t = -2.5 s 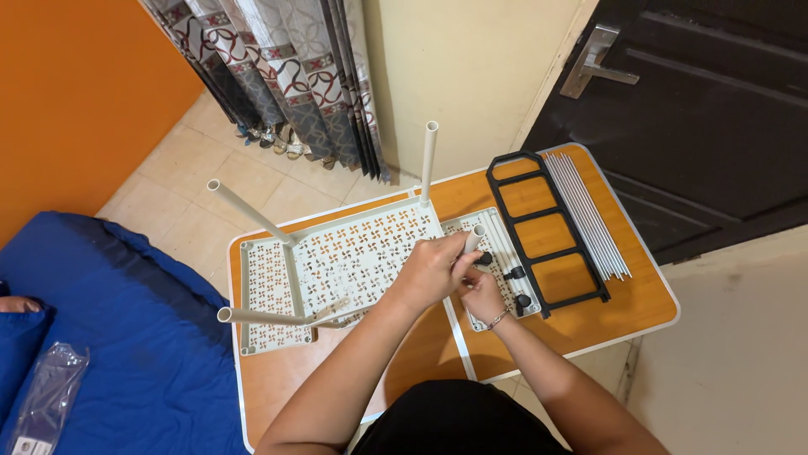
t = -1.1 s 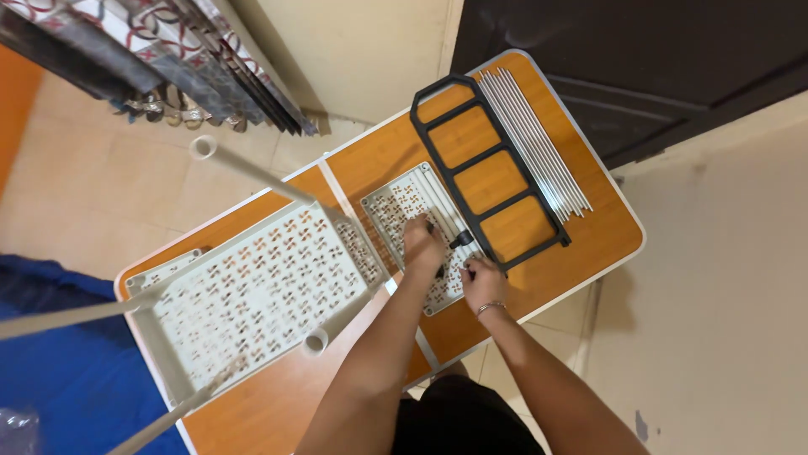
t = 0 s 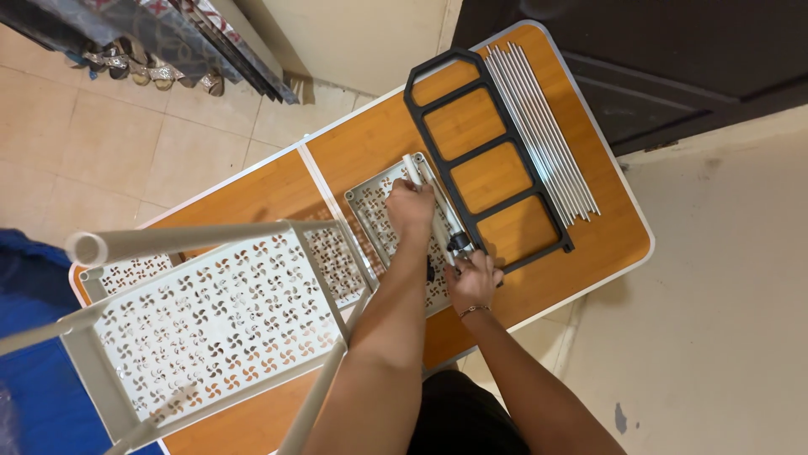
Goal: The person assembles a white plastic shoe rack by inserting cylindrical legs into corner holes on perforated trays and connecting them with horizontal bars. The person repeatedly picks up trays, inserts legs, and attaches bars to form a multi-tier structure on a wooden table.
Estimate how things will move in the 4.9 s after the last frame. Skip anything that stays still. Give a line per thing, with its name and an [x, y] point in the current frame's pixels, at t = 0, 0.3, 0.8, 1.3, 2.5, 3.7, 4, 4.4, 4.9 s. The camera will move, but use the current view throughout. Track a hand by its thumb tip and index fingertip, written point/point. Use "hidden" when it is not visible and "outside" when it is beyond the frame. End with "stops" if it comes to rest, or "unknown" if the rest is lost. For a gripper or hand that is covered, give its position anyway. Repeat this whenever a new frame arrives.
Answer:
white plastic rack frame with legs: [208, 329] [208, 329] [208, 329] [208, 329] [208, 329] [215, 344] [223, 326] [224, 335] [216, 358]
white plastic tube: [427, 202] [424, 188] [479, 265] [455, 398] [407, 223] [426, 214] stops
left hand: [427, 188]/[415, 190] [428, 179]/[417, 177] [481, 283]/[469, 271] [450, 422]/[424, 414] [403, 230]/[394, 203] [195, 403]/[119, 419] [190, 384]/[143, 375] [191, 395]/[151, 383] [177, 414]/[142, 399]
right hand: [447, 268]/[456, 260] [444, 264]/[452, 257] [438, 289]/[440, 277] [437, 331]/[420, 321] [421, 276]/[424, 274] [380, 312]/[381, 279] [382, 301]/[383, 274] [388, 297]/[384, 276] [368, 287]/[367, 252]

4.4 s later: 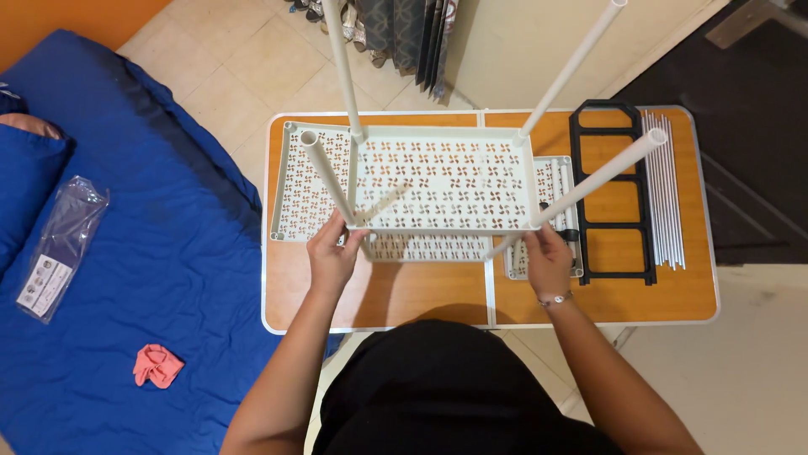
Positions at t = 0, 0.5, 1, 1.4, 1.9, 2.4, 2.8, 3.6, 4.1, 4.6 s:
white plastic rack frame with legs: [439, 185] [439, 193] [405, 186] [368, 215] [363, 220] [379, 217] stops
left hand: [366, 228]/[349, 201] [371, 228]/[354, 203] [362, 269]/[347, 257] [357, 284]/[359, 287] [365, 292]/[370, 293] [375, 289]/[381, 292] [377, 289]/[382, 291] [374, 285]/[377, 287] [371, 303]/[365, 309] [293, 251]/[283, 246]
right hand: [528, 234]/[529, 218] [533, 211]/[542, 186] [461, 150]/[472, 111] [387, 148]/[388, 112] [373, 171]/[365, 134] [374, 226]/[378, 215] [373, 227]/[376, 214] [367, 240]/[378, 200] [386, 253]/[390, 211] [384, 244]/[390, 203]

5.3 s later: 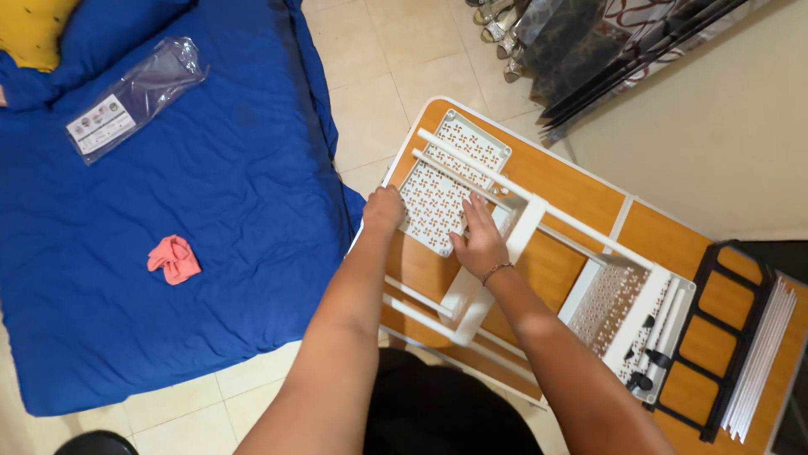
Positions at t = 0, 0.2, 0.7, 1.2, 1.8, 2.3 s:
white perforated tray: [448, 183] [448, 183] [446, 188] [446, 185] [419, 174] [373, 155]
left hand: [401, 204]/[392, 195] [397, 205]/[392, 198] [397, 203]/[395, 200] [395, 203]/[394, 202] [362, 187]/[365, 190] [314, 183]/[316, 183]
right hand: [452, 237]/[466, 201] [443, 230]/[459, 193] [448, 187]/[451, 173] [457, 184]/[451, 184] [456, 189]/[455, 185] [463, 197]/[456, 188]

